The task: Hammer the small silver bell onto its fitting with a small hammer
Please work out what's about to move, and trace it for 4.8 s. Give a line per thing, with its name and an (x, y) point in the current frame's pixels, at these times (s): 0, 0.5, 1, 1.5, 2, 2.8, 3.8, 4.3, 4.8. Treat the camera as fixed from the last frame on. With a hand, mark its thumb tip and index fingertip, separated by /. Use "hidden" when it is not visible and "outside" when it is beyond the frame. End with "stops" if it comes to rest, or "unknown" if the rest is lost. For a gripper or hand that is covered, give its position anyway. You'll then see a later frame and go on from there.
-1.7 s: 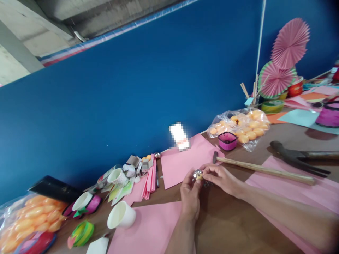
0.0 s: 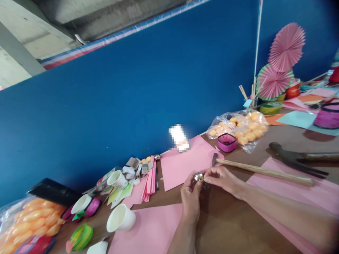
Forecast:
small hammer with light wooden handle: (257, 169) (257, 169) (257, 169) (257, 169) (257, 169) (257, 169) (249, 169) (242, 174) (231, 180)
right hand: (204, 178)/(206, 180) (204, 179)/(203, 174) (204, 178)/(203, 175) (203, 177)/(203, 175) (203, 179)/(200, 175) (204, 182)/(199, 175) (247, 171)/(241, 168) unknown

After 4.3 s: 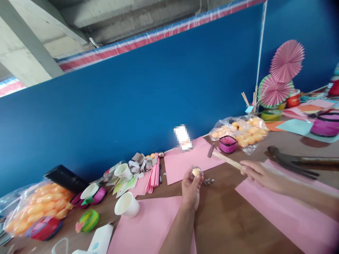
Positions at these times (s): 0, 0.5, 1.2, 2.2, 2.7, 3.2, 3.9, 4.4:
small hammer with light wooden handle: (240, 170) (230, 172) (229, 176) hidden hidden hidden (230, 172) (228, 175)
left hand: (199, 175)/(194, 166) (200, 175)/(194, 165) (198, 174)/(194, 166) (204, 177)/(196, 166) (205, 177)/(198, 167) (204, 177)/(197, 167) (196, 174)/(193, 166) (192, 172)/(195, 170)

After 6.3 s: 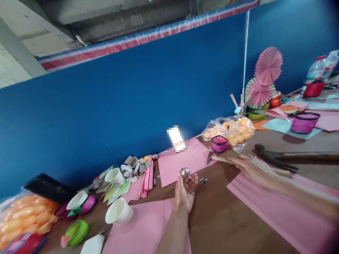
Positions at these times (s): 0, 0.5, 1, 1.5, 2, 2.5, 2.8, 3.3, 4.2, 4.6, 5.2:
small silver and yellow bell ball: (185, 173) (187, 172) (189, 172) (192, 172) (193, 173) (194, 174) stops
left hand: (181, 172)/(190, 173) (185, 172)/(190, 171) (190, 174)/(187, 168) (189, 174)/(187, 167) (190, 175)/(188, 168) (194, 175)/(191, 169) (195, 176)/(192, 168) (197, 177)/(192, 168) stops
right hand: (239, 164)/(226, 158) (216, 172)/(210, 169) (206, 177)/(205, 179) (205, 173)/(205, 175) (204, 170)/(204, 172) (202, 171)/(201, 172) (201, 173)/(202, 175) (202, 174)/(202, 177) stops

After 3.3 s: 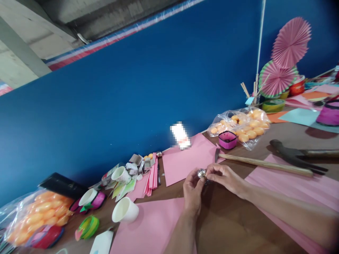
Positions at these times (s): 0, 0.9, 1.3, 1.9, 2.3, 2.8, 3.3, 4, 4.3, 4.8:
right hand: (208, 175)/(209, 178) (207, 175)/(209, 179) (208, 175)/(210, 179) (207, 176)/(209, 180) (207, 176)/(209, 180) (208, 176)/(210, 180) (208, 177)/(209, 176) (208, 177)/(204, 171) stops

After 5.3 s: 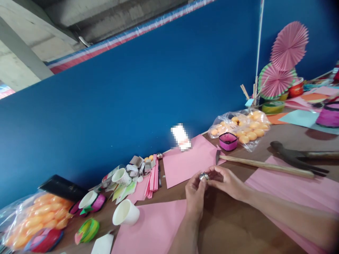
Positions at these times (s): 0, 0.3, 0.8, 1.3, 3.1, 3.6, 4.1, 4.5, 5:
small hammer with light wooden handle: (260, 164) (260, 164) (260, 164) (260, 164) (237, 169) (234, 180) (234, 179) (234, 178) (234, 176)
right hand: (208, 181)/(206, 174) (209, 180)/(205, 172) (208, 184)/(204, 172) (209, 181)/(203, 169) (248, 175)/(237, 166) (244, 185)/(231, 173) stops

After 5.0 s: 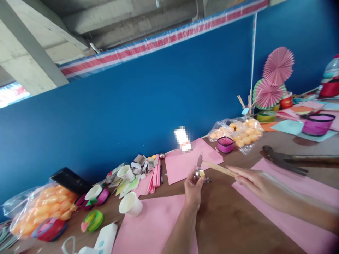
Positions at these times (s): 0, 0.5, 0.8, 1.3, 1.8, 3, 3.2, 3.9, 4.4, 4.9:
small hammer with light wooden handle: (229, 172) (229, 174) (228, 174) (228, 176) (229, 181) (231, 176) (231, 173) (231, 173) (230, 176) (228, 178)
left hand: (204, 177)/(196, 166) (203, 176)/(196, 167) (202, 176)/(196, 167) (202, 175)/(198, 168) (199, 175)/(195, 167) (195, 174)/(193, 166) (193, 173)/(194, 168) (192, 173)/(195, 166) (195, 174)/(197, 170) (195, 174)/(196, 174)
right hand: (238, 178)/(226, 169) (239, 181)/(226, 169) (239, 180)/(226, 168) (238, 184)/(226, 170) (238, 186)/(226, 173) (238, 178)/(228, 172) (239, 176)/(229, 171) (239, 177)/(229, 170) (238, 179)/(228, 172) (238, 185)/(226, 171)

